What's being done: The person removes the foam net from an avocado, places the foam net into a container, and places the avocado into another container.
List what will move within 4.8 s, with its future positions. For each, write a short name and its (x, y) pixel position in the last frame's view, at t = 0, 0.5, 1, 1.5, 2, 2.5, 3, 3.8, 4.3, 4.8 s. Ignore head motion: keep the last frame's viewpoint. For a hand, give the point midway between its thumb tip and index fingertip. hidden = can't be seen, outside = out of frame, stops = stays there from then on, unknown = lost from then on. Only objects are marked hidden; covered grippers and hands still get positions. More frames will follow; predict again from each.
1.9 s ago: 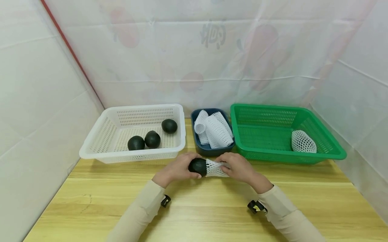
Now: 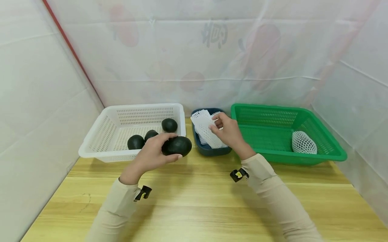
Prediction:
dark green avocado: (178, 146) (162, 139) (159, 137) (156, 137) (161, 136) stops
left hand: (181, 147) (166, 140) (163, 139) (160, 138) (156, 139) (170, 140) (187, 141) (200, 143) (210, 148) (215, 152)
right hand: (214, 124) (212, 123) (209, 128) (202, 138) (196, 144) (202, 144) (216, 142) (242, 135) (257, 137) (270, 138)

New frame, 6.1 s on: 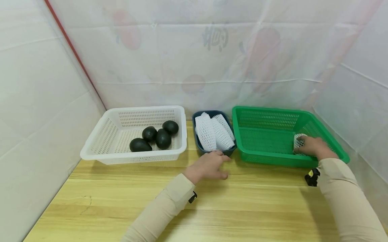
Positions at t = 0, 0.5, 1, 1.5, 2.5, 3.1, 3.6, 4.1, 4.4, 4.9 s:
dark green avocado: (302, 143) (302, 143) (302, 143) (299, 140) (288, 134) (274, 132) (266, 134) (260, 142) (256, 144) (247, 147)
white foam net: (301, 142) (301, 142) (301, 142) (299, 139) (287, 132) (273, 130) (265, 132) (259, 143) (255, 145) (247, 147)
left hand: (232, 170) (231, 177) (233, 173) (233, 167) (219, 163) (211, 166) (204, 165) (204, 167) (200, 169) (193, 172)

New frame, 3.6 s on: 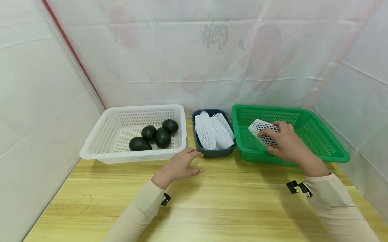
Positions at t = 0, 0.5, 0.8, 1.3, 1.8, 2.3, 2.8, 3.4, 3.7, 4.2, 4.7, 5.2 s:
dark green avocado: (266, 133) (259, 139) (255, 142) (247, 144) (239, 146) (230, 150) (221, 157) (210, 166) stops
white foam net: (264, 132) (257, 139) (253, 140) (246, 143) (237, 145) (229, 149) (220, 156) (209, 165) (207, 168) (208, 168) stops
left hand: (204, 164) (204, 166) (200, 168) (193, 171) (186, 171) (181, 171) (176, 172) (172, 170) (170, 171) (175, 172) (184, 172) (190, 166)
right hand: (269, 142) (262, 149) (258, 151) (249, 153) (242, 153) (237, 152) (226, 161) (216, 169) (214, 173) (218, 173) (221, 171) (226, 167)

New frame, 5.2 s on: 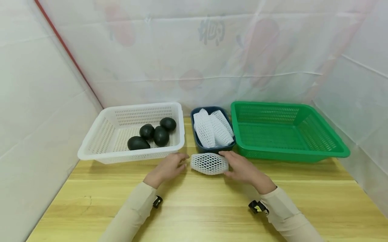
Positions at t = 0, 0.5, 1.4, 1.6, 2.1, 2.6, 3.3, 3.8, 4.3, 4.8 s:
dark green avocado: (209, 163) (208, 163) (208, 163) (206, 162) (202, 164) (201, 165) (203, 163) (199, 164) (197, 165) (200, 165)
left hand: (189, 163) (195, 165) (197, 166) (197, 164) (197, 165) (195, 164) (202, 163) (200, 165) (198, 166) (203, 165)
right hand: (224, 163) (226, 164) (227, 165) (229, 165) (233, 166) (231, 162) (216, 165) (218, 164) (221, 164) (212, 166)

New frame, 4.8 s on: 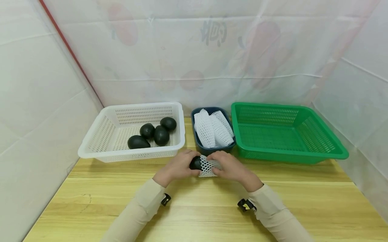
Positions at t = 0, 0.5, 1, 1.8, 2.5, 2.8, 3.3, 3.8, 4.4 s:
dark green avocado: (200, 165) (199, 165) (192, 166) (188, 167) (180, 165) (177, 163) (171, 159) (164, 152) (163, 149)
white foam net: (210, 167) (210, 166) (218, 166) (220, 161) (225, 144) (221, 133) (218, 124) stops
left hand: (203, 165) (203, 165) (196, 166) (191, 168) (185, 165) (181, 163) (175, 158) (169, 152) (167, 149)
right hand: (212, 166) (212, 165) (221, 163) (224, 157) (227, 135) (228, 123) (227, 112) (232, 113) (231, 117)

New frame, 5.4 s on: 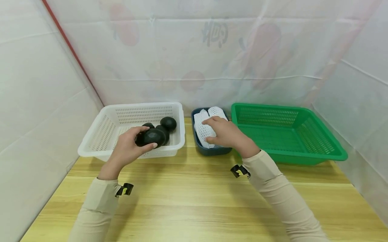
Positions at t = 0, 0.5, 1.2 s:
dark green avocado: (152, 138) (147, 137) (125, 131)
left hand: (153, 138) (147, 136) (145, 137)
right hand: (206, 132) (199, 136) (194, 140)

